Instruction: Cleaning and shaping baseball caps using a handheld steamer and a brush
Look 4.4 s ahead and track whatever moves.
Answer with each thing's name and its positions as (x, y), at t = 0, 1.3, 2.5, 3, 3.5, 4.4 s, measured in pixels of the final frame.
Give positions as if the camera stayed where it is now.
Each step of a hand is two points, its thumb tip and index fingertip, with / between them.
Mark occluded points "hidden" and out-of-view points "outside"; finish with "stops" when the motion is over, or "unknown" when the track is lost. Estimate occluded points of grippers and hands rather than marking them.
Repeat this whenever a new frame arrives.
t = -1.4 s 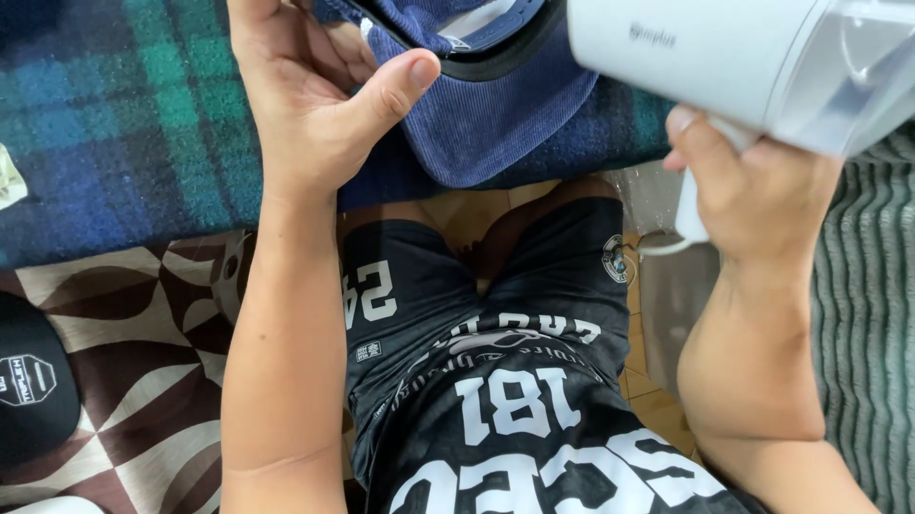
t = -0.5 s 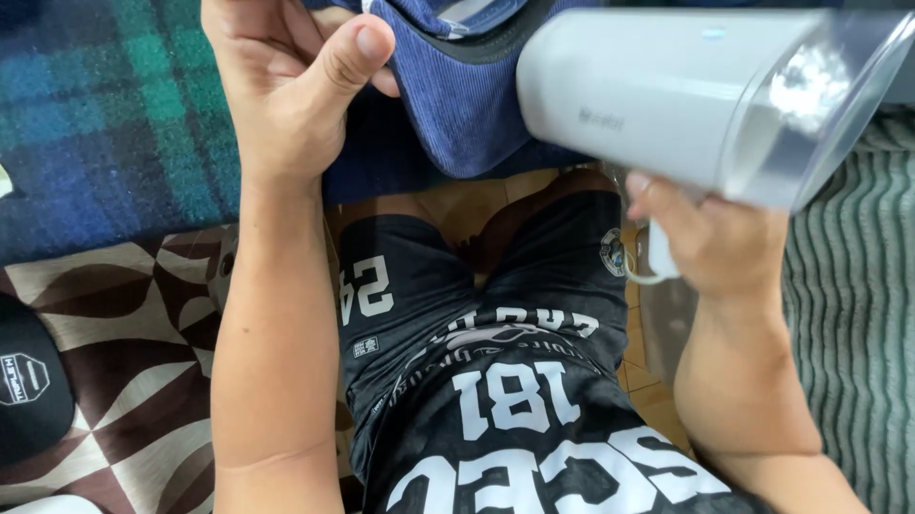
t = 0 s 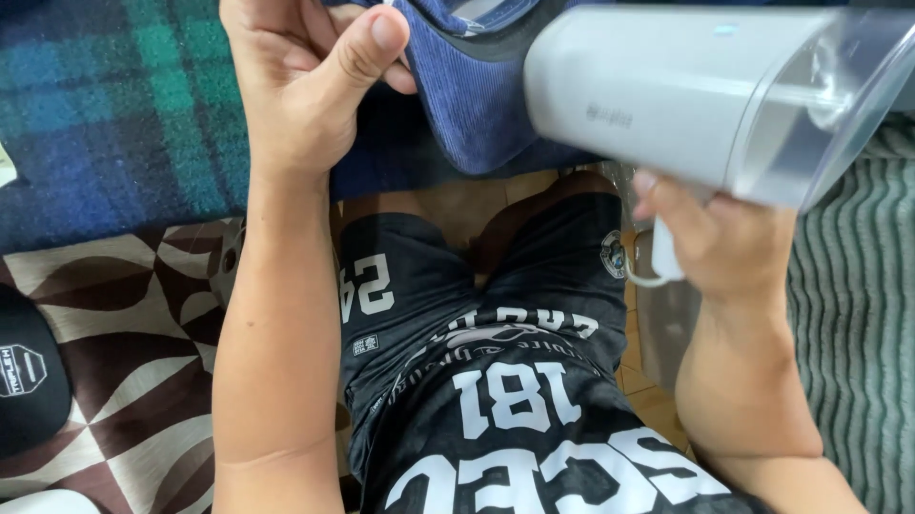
white handheld steamer: (708, 106) (673, 131) (652, 196) (606, 209) (646, 200) (725, 86)
left hand: (392, 32)/outside (388, 40)/outside (429, 133)/(414, 111) (399, 137)/(385, 95) (395, 142)/(382, 101) (376, 146)/(364, 104)
right hand: (650, 173)/(668, 138) (631, 195)/(649, 167) (607, 240)/(669, 210) (625, 239)/(732, 193) (608, 233)/(731, 202) (681, 127)/(690, 123)

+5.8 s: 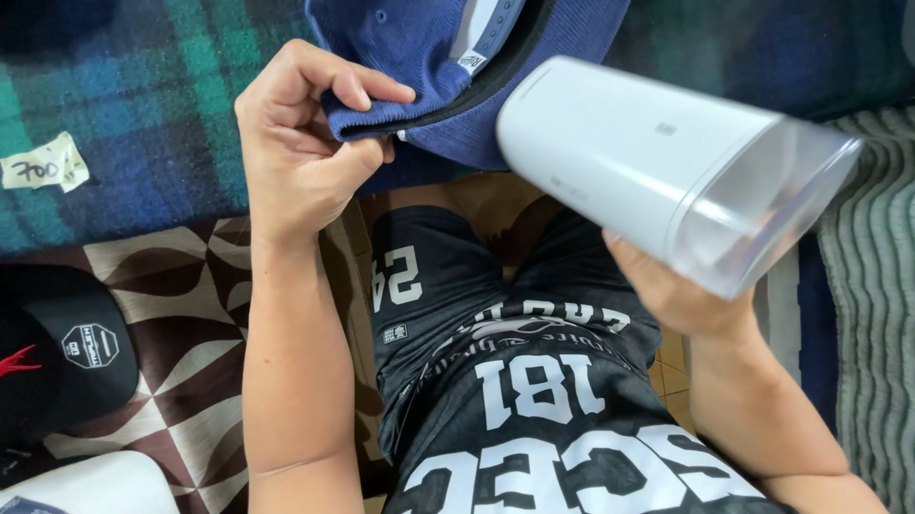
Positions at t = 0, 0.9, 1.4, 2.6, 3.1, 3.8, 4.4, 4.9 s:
blue corduroy baseball cap: (460, 60) (461, 58) (468, 60) (470, 67) (471, 66) (497, 62) (484, 71) (494, 78)
white handheld steamer: (672, 171) (689, 161) (760, 53) (686, 176) (756, 138) (580, 246) (794, 100) (635, 228)
left hand: (371, 142)/(351, 105) (366, 143)/(350, 105) (364, 144)/(357, 108) (349, 124)/(349, 89) (355, 121)/(351, 82) (357, 124)/(363, 85) (358, 126)/(364, 95) (364, 137)/(361, 97)
right hand: (627, 222)/(688, 170) (647, 202)/(683, 160) (715, 91)/(736, 80) (678, 157)/(722, 153) (673, 199)/(707, 187) (554, 299)/(610, 217) (733, 103)/(783, 81) (620, 208)/(723, 189)

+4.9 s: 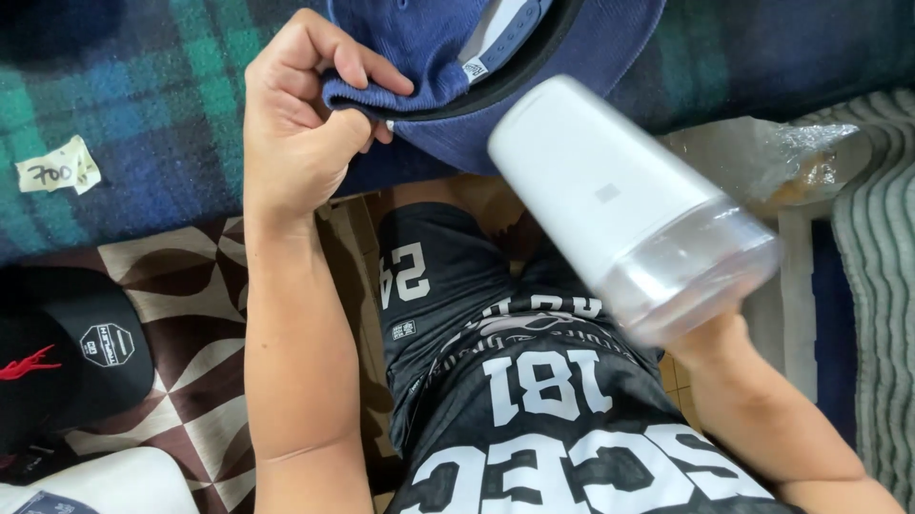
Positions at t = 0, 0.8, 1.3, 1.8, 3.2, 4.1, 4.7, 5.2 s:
blue corduroy baseball cap: (479, 57) (478, 50) (477, 56) (450, 58) (479, 57) (474, 64) (459, 72) (470, 76)
white handheld steamer: (629, 207) (707, 156) (804, 40) (705, 132) (528, 242) (625, 205) (688, 155) (758, 95)
left hand: (354, 121)/(349, 79) (351, 120)/(351, 80) (355, 123)/(355, 91) (343, 122)/(335, 86) (357, 132)/(350, 96) (356, 126)/(346, 91) (354, 131)/(349, 94) (360, 131)/(354, 99)
right hand: (613, 189)/(713, 162) (636, 190)/(676, 136) (726, 44)/(766, 49) (654, 165)/(722, 160) (542, 253)/(558, 183) (596, 204)/(629, 149) (649, 156)/(691, 111) (700, 111)/(743, 82)

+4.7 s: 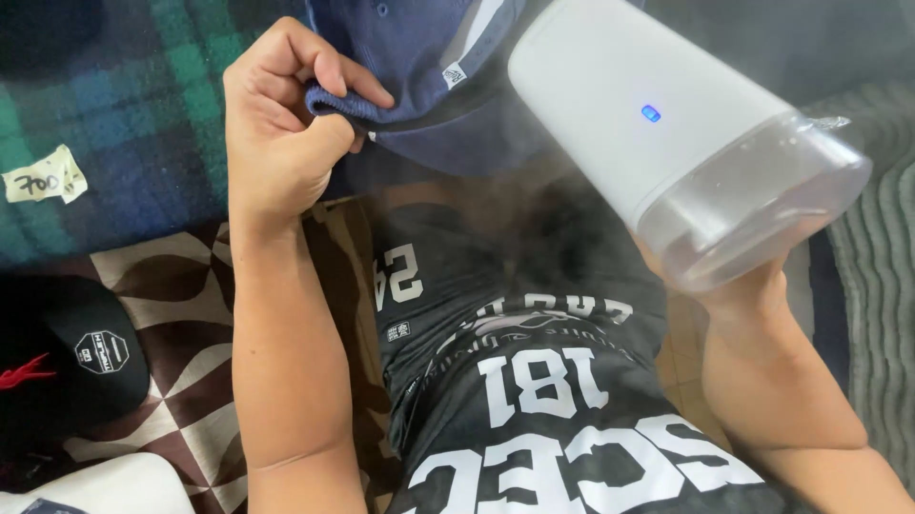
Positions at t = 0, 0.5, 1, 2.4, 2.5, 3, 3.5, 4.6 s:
blue corduroy baseball cap: (443, 64) (455, 68) (453, 56) (456, 43) (453, 43) (441, 45) (479, 30) (466, 31)
white handheld steamer: (679, 140) (748, 75) (755, 86) (664, 146) (626, 172) (726, 72) (506, 203) (869, 14)
left hand: (338, 129)/(330, 91) (344, 129)/(336, 96) (346, 130)/(337, 94) (329, 125)/(328, 91) (327, 124)/(325, 91) (334, 123)/(331, 89) (346, 121)/(340, 88) (324, 116)/(316, 81)
right hand: (640, 143)/(681, 95) (690, 95)/(732, 62) (699, 123)/(790, 95) (668, 141)/(719, 85) (672, 133)/(718, 79) (659, 129)/(720, 58) (514, 263)/(544, 200) (879, 31)/(814, 37)

